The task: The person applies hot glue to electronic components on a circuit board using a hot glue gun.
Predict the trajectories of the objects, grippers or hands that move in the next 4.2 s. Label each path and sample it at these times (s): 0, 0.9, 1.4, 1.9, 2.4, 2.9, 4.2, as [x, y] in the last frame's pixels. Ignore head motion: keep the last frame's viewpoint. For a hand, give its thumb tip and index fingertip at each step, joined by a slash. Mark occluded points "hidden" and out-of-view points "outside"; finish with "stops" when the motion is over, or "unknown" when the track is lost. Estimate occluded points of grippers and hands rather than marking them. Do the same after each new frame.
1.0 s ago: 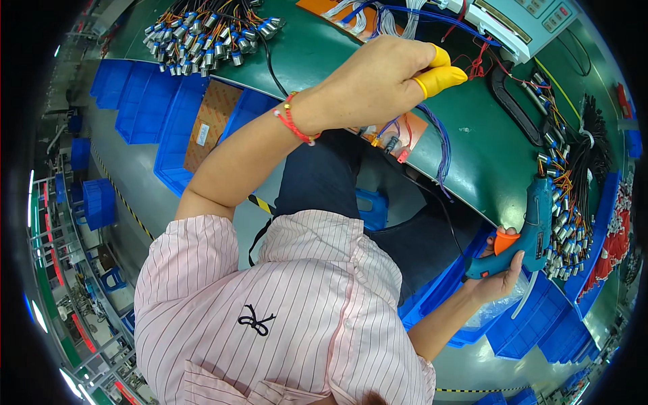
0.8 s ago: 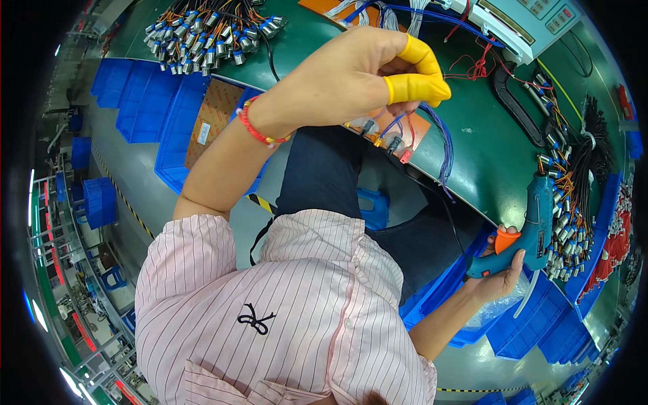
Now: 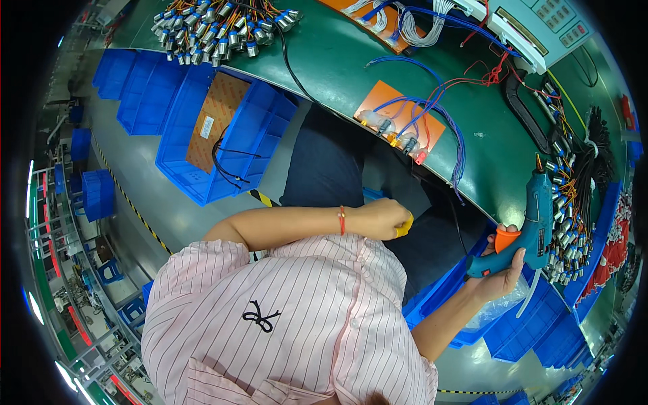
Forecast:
teal hot glue gun: [536, 230] [536, 228] [533, 230] [534, 228] [533, 232] [533, 229] [548, 252]
left hand: [402, 235]/[404, 228] [405, 158]/[419, 133] [395, 126]/[402, 121] [474, 99]/[468, 98] [471, 130]/[478, 125] [480, 130]/[483, 125] [328, 31]/[333, 17]
right hand: [523, 252]/[522, 228] [523, 249]/[523, 225] [522, 250]/[521, 226] [523, 249]/[522, 225] [522, 252]/[520, 228] [522, 249]/[519, 225] [534, 272]/[533, 246]

